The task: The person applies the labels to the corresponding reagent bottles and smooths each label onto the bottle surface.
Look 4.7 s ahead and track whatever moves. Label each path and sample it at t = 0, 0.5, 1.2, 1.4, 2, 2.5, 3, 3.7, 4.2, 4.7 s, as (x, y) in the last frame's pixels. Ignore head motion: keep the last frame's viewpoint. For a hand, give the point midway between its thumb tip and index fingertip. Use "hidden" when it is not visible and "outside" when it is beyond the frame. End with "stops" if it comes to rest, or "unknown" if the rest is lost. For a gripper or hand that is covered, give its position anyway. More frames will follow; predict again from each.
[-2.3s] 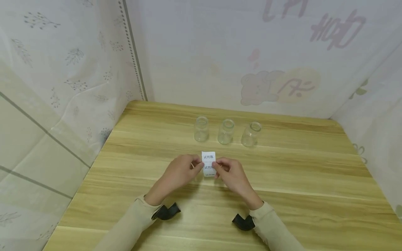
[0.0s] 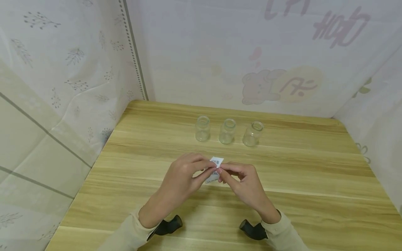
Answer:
white label backing strip: (214, 171) (214, 171) (211, 171) (209, 172) (206, 180) (208, 188) stops
white printed label: (216, 162) (217, 162) (209, 161) (206, 160) (202, 157) (203, 158) (213, 167) (215, 164) (215, 161) (215, 159)
white printed label: (213, 175) (213, 175) (210, 175) (209, 176) (206, 181) (209, 185) stops
left hand: (212, 170) (212, 169) (204, 163) (201, 161) (193, 156) (193, 159) (204, 171) (209, 171) (205, 160) (205, 159)
right hand: (212, 171) (212, 171) (211, 174) (210, 174) (205, 180) (210, 180) (211, 168) (214, 165) (216, 162) (217, 162)

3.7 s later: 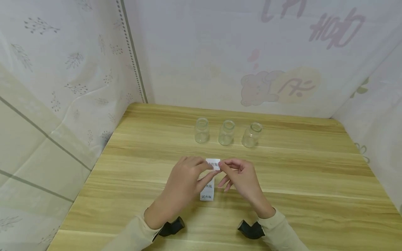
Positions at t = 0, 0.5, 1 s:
left hand: (208, 172) (203, 161) (203, 160)

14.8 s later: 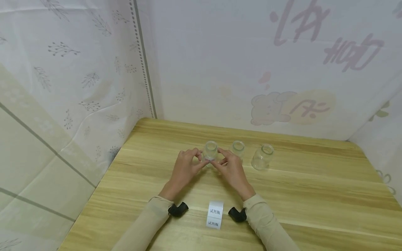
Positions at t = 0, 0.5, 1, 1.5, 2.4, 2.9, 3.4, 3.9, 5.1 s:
white label backing strip: (215, 215) (215, 215) (215, 215) (215, 215) (216, 214) (222, 188) (227, 184) (227, 185) (227, 191)
white printed label: (215, 211) (215, 211) (215, 211) (215, 211) (217, 211) (221, 185) (227, 182) (228, 182) (224, 182)
left hand: (199, 163) (196, 161) (196, 161) (190, 158) (208, 208) (209, 188) (215, 187) (223, 193) (219, 185)
right hand: (209, 156) (210, 154) (212, 154) (211, 156) (223, 198) (221, 192) (231, 196) (229, 193) (227, 194)

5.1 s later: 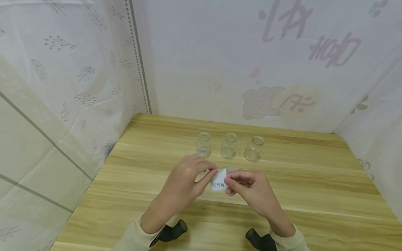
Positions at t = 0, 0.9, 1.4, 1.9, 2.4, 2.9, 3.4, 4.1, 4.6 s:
white label backing strip: (219, 179) (219, 203) (221, 206) stops
white printed label: (216, 172) (209, 164) (228, 180) (233, 173) (231, 175) (230, 176) (231, 168) (236, 145) (232, 157)
left hand: (212, 173) (199, 165) (220, 182) (221, 177) (219, 173) (218, 173) (220, 168) (227, 145) (223, 157)
right hand: (219, 182) (220, 210) (225, 179) (233, 175) (233, 176) (231, 178) (233, 172) (236, 146) (232, 159)

